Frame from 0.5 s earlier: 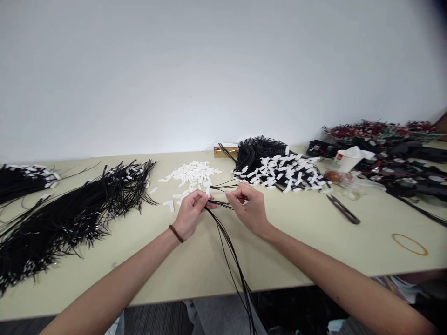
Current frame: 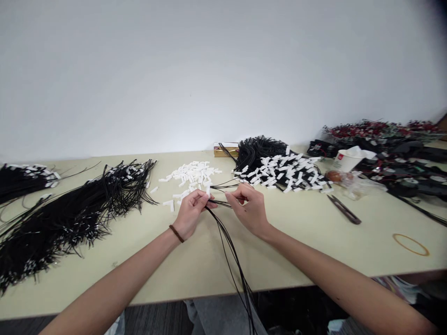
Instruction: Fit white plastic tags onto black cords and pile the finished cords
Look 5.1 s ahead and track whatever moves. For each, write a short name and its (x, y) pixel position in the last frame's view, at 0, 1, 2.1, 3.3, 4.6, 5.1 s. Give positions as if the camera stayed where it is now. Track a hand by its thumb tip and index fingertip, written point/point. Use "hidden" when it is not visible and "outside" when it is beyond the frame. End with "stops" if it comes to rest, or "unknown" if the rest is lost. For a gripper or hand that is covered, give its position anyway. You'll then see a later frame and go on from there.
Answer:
left hand: (212, 195)/(210, 200) (211, 195)/(210, 199) (219, 202)/(216, 207) (219, 203)/(215, 209) (212, 197)/(209, 201) (210, 194)/(207, 198)
right hand: (229, 193)/(236, 205) (227, 192)/(236, 204) (227, 200)/(219, 198) (225, 199)/(222, 204) (217, 211)/(211, 212) (240, 180)/(235, 180)

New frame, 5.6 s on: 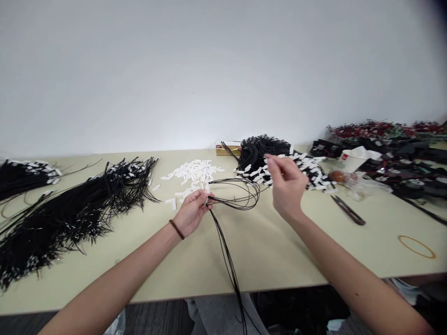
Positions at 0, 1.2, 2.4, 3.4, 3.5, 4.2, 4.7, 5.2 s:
left hand: (212, 192)/(210, 197) (215, 195)/(212, 200) (218, 196)/(218, 202) (212, 192)/(212, 197) stops
right hand: (268, 163)/(264, 161) (230, 198)/(228, 201) (218, 214)/(215, 217) (268, 162)/(264, 157) (253, 172)/(249, 171) (230, 196)/(234, 205) stops

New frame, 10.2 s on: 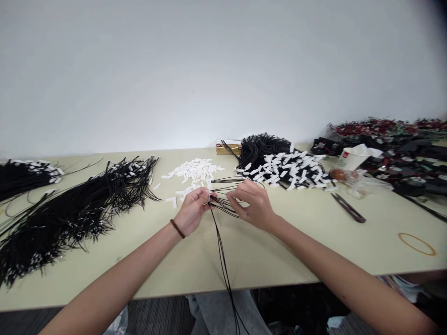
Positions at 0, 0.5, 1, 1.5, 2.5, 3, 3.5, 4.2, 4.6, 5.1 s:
right hand: (230, 197)/(229, 200) (229, 196)/(226, 200) (226, 199)/(224, 202) (226, 200)/(223, 200) (255, 165)/(250, 168) (231, 192)/(230, 196) (232, 193)/(234, 201) (230, 196)/(233, 204) (230, 194)/(237, 203) (228, 193)/(227, 198)

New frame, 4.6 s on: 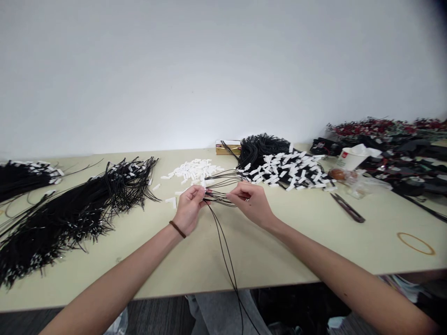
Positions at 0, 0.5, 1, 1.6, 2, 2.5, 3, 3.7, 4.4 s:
left hand: (208, 187)/(207, 192) (213, 192)/(212, 198) (218, 195)/(217, 202) (208, 187)/(209, 192) stops
right hand: (229, 194)/(236, 203) (227, 194)/(226, 199) (225, 196)/(225, 202) (219, 208)/(216, 213) (221, 202)/(217, 206) (273, 154)/(268, 154) (230, 196)/(227, 199) (231, 196)/(229, 199) (230, 191)/(231, 197)

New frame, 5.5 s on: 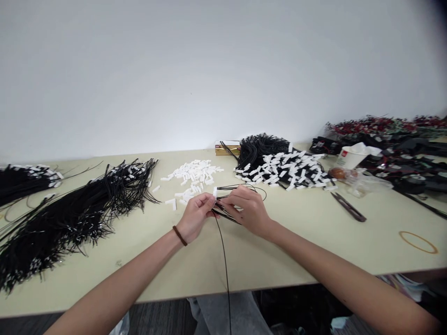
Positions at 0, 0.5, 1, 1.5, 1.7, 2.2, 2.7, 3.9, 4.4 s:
bunch of black cords with white tags: (225, 203) (227, 193) (225, 189) (222, 191) (222, 191) (222, 191) (222, 191) (224, 194) (228, 193)
left hand: (219, 197)/(218, 205) (213, 193)/(213, 198) (208, 189)/(207, 194) (209, 191)/(209, 195) (210, 190)/(210, 195) (211, 191)/(210, 196) (210, 191)/(209, 195) (214, 193)/(214, 198) (215, 194)/(215, 199)
right hand: (225, 201)/(224, 208) (219, 215)/(209, 220) (262, 161)/(256, 165) (230, 192)/(234, 202) (228, 196)/(235, 206) (227, 196)/(234, 207) (227, 197)/(229, 207) (225, 196)/(227, 207) (222, 198)/(222, 208)

